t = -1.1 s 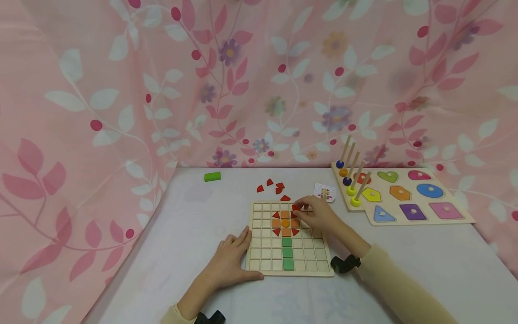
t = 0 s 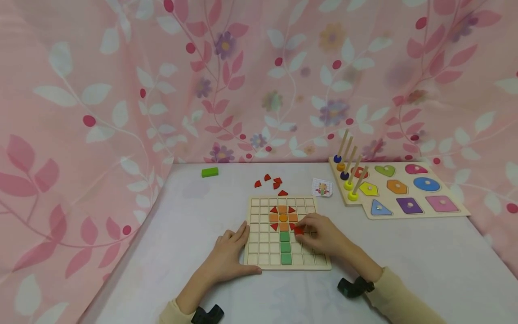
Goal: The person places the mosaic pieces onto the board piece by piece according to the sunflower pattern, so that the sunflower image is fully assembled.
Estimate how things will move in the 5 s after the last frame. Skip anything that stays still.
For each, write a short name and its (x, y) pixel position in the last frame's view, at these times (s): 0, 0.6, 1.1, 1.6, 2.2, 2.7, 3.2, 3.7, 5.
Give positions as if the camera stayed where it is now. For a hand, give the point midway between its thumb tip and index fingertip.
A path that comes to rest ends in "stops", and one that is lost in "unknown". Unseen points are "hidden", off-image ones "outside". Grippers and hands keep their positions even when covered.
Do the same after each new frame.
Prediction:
red quarter-circle mosaic piece: (267, 177) (267, 177) (267, 177) (267, 177) (267, 177) (267, 177) (267, 177) (266, 176) (298, 184)
right hand: (294, 235) (293, 239) (295, 239) (295, 240) (297, 231) (295, 200) (276, 180) (264, 176) (293, 186)

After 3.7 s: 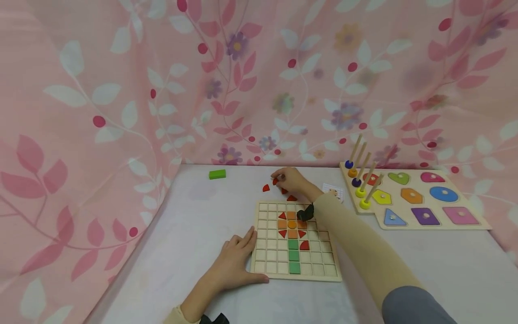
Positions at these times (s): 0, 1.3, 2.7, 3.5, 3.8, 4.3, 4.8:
red quarter-circle mosaic piece: (275, 181) (308, 190) (314, 245) stops
right hand: (272, 180) (302, 192) (309, 247) (310, 248) (311, 248) (309, 246) (309, 239)

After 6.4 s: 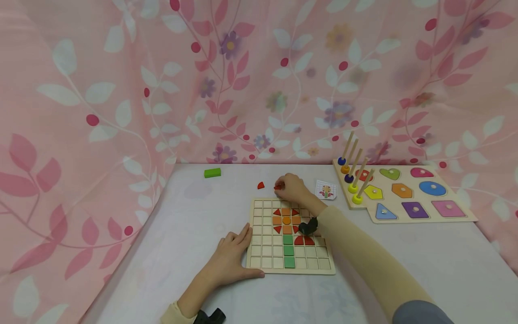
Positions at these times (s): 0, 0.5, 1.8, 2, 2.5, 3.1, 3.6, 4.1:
red quarter-circle mosaic piece: (278, 187) (279, 187) (274, 187) (274, 187) (281, 190) (297, 215) (307, 239) (301, 247)
right hand: (274, 190) (275, 188) (269, 190) (270, 190) (275, 195) (292, 219) (301, 242) (295, 251)

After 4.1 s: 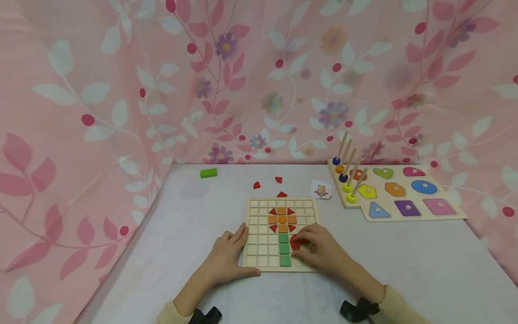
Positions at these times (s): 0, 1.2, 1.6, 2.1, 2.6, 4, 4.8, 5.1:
left hand: (254, 250) (253, 250) (254, 250) (253, 251) (247, 229) (256, 185) stops
right hand: (291, 249) (295, 252) (296, 242) (318, 230) (316, 247) stops

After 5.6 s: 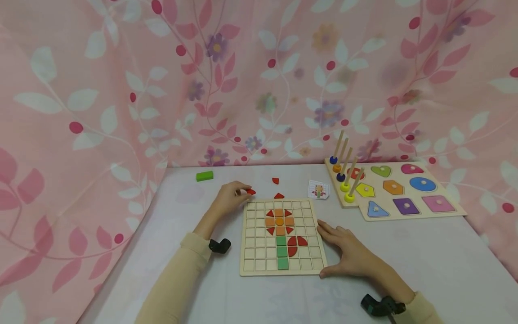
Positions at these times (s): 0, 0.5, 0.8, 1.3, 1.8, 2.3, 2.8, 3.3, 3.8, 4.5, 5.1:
red quarter-circle mosaic piece: (251, 192) (264, 228) (269, 240) stops
left hand: (250, 193) (263, 228) (269, 241) (270, 243) (272, 245) (271, 242) (271, 242) (273, 241) (272, 238) (265, 192) (274, 184)

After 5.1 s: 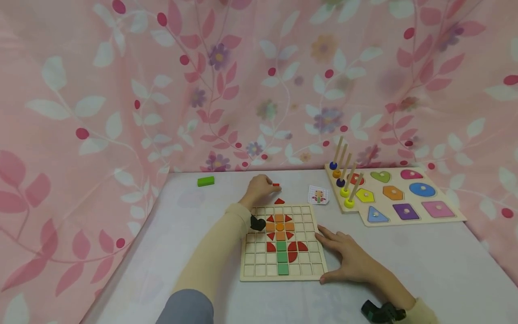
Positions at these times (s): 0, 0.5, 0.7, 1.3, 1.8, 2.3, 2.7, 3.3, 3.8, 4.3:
red quarter-circle mosaic piece: (276, 186) (276, 186) (273, 185) (273, 188) (272, 188) (268, 198) (261, 223) (260, 246) stops
left hand: (275, 189) (277, 186) (275, 188) (273, 189) (273, 190) (270, 199) (263, 226) (261, 248) stops

